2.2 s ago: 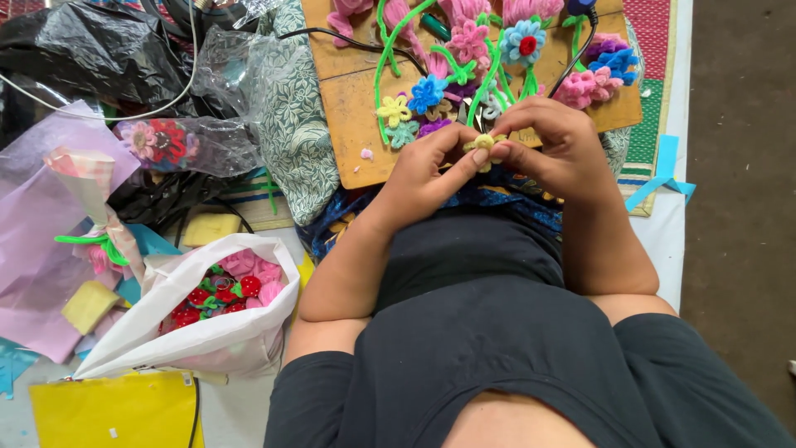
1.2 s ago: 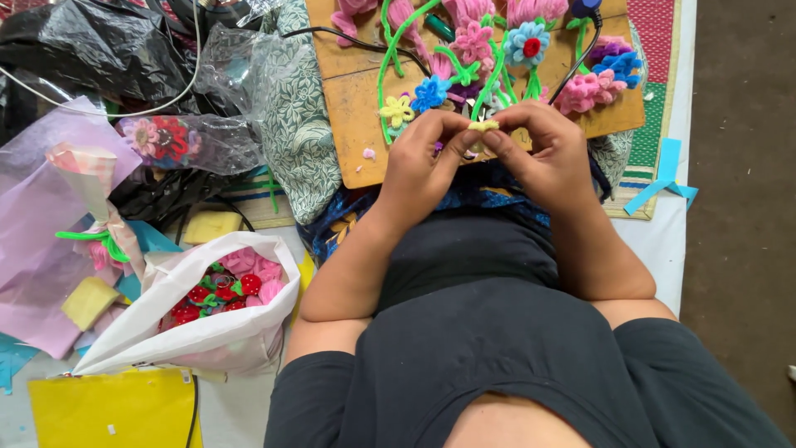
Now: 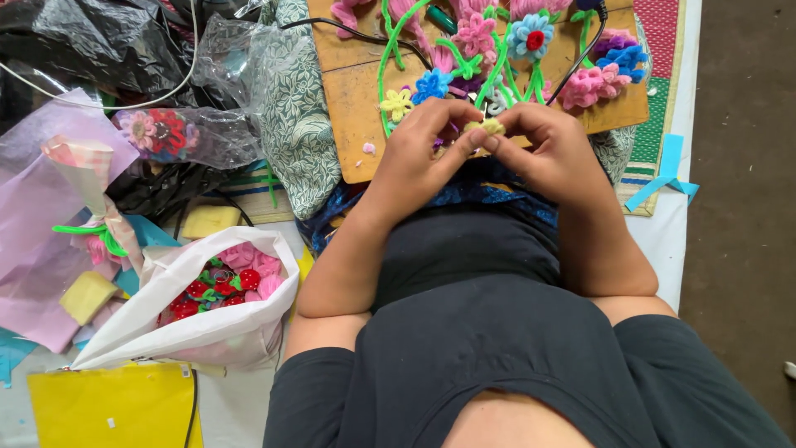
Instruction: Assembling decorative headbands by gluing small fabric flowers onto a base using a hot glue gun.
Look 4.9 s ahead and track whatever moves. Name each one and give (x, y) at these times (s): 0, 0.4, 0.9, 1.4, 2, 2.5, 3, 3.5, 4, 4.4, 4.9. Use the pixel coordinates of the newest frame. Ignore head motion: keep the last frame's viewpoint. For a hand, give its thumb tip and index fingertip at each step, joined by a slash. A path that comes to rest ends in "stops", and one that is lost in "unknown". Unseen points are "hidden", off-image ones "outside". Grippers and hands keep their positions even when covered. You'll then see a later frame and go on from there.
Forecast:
left hand: (487, 135)/(481, 117) (479, 123)/(476, 122) (473, 119)/(477, 123) (460, 115)/(472, 106) (472, 135)/(464, 134) (477, 131)/(472, 120) (477, 129)/(474, 128) (477, 136)/(479, 123) (471, 136)/(474, 123) stops
right hand: (483, 142)/(487, 136) (479, 137)/(488, 132) (475, 138)/(490, 136) (489, 130)/(493, 131) (484, 128)/(484, 141) (494, 122)/(489, 138) (492, 122)/(490, 135) (493, 149)/(495, 158) (495, 146)/(493, 157) (488, 141)/(494, 113) (487, 135)/(492, 119)

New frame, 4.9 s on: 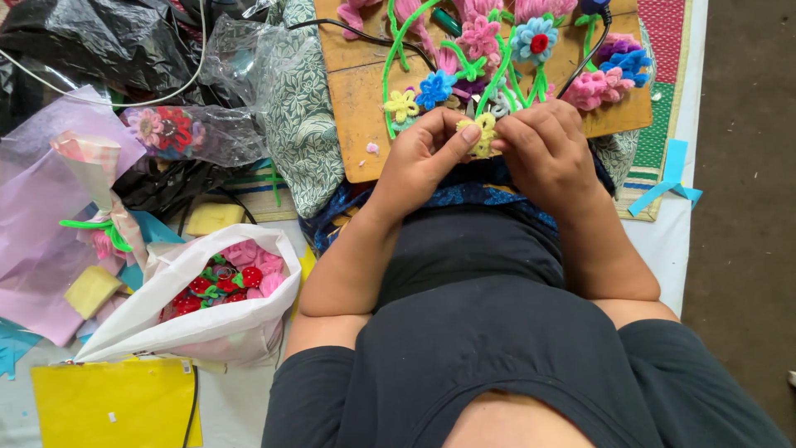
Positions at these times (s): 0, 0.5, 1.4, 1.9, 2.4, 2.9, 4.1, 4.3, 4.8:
yellow pipe-cleaner flower: (479, 133) (478, 118) (493, 148) (497, 158) (491, 135) (490, 126) (487, 132) (486, 134) (489, 141)
left hand: (474, 132)/(479, 130) (467, 127)/(469, 122) (487, 150)/(487, 147) (489, 156)/(491, 158) (480, 139)/(486, 131) (477, 133)/(477, 132) (486, 144)/(482, 132) stops
right hand: (488, 136)/(493, 121) (478, 151)/(495, 129) (511, 135)/(500, 135) (506, 147)/(502, 142) (516, 118)/(497, 121) (489, 155)/(489, 147) (501, 134)/(499, 141) (503, 128)/(495, 142) (503, 144)/(499, 147)

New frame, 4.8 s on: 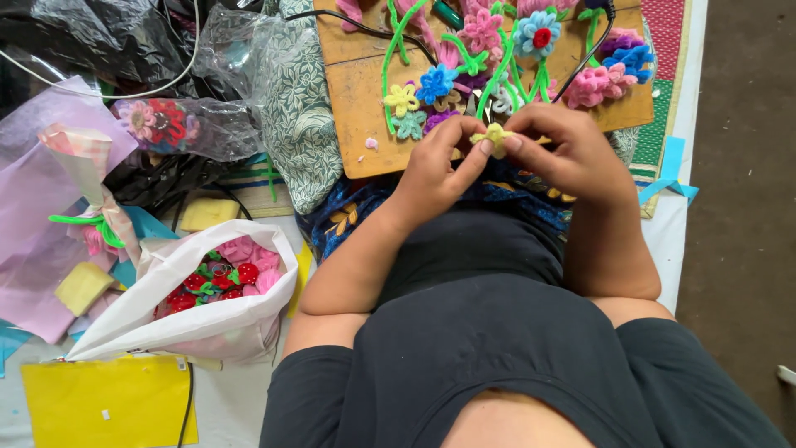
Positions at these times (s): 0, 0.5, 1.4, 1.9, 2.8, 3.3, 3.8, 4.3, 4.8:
yellow pipe-cleaner flower: (494, 139) (477, 126) (463, 98) (437, 89) (437, 88) (439, 91) stops
blue hot glue gun: hidden outside outside (561, 120) (528, 137) (536, 132) (538, 135) (539, 137) (544, 138)
left hand: (489, 145)/(486, 132) (468, 138)/(465, 123) (451, 116)/(445, 103) (422, 96)/(416, 84) (427, 100)/(418, 93) stops
right hand: (508, 143)/(503, 145) outside (677, 38)/(689, 0) (521, 159)/(511, 127) (505, 165)/(505, 172) (509, 156)/(512, 170) (507, 163)/(517, 181) (508, 163)/(520, 183) (517, 163)/(524, 178)

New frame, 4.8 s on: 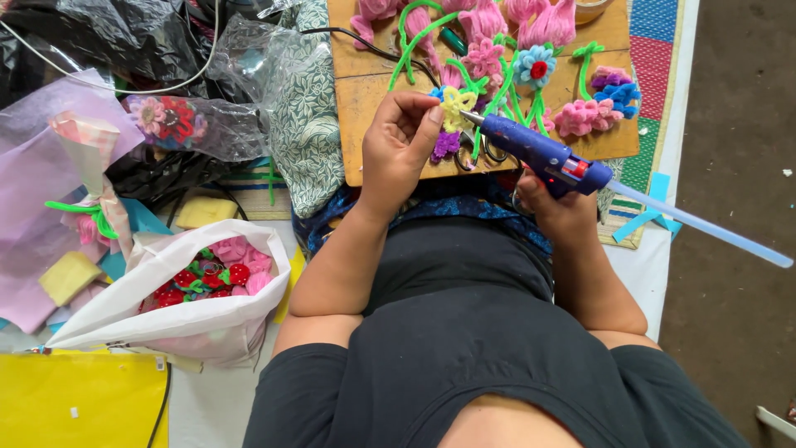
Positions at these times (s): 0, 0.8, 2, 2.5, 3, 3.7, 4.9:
yellow pipe-cleaner flower: (456, 108) (455, 108) (448, 114) (433, 107) (416, 94) (419, 90) (475, 124)
blue hot glue gun: (547, 157) (535, 164) (605, 33) hidden hidden (615, 38) (615, 38)
small yellow pipe-cleaner flower: hidden hidden hidden (440, 118) (440, 118) (449, 88) (491, 121)
left hand: (439, 113)/(435, 104) (441, 112)/(435, 105) (430, 123)/(423, 110) (416, 113)/(410, 104) (400, 107)/(392, 96) (403, 104)/(396, 93) (458, 139)/(453, 123)
right hand: (519, 180)/(524, 195) (508, 183)/(519, 193) outside unknown

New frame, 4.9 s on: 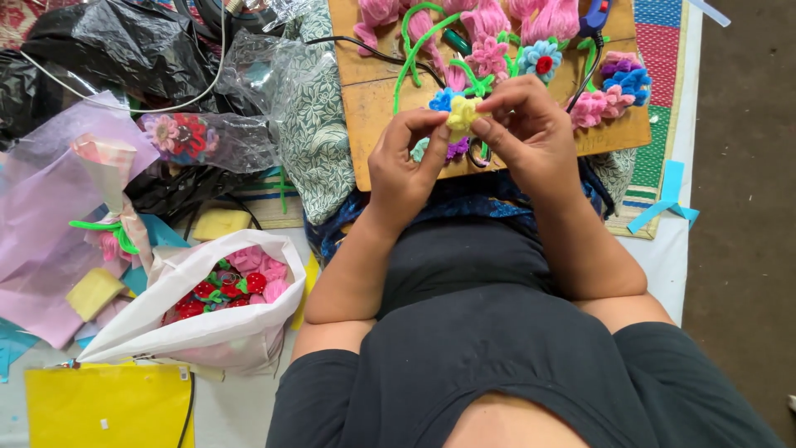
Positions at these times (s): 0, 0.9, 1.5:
yellow pipe-cleaner flower: (463, 118) (479, 164) (477, 149)
small yellow pipe-cleaner flower: (464, 113) (482, 160) (480, 145)
left hand: (447, 135)/(441, 119) (463, 153)/(469, 134) (460, 143)/(465, 131)
right hand: (477, 125)/(484, 112) (492, 158)/(497, 157) (496, 154)/(501, 139)

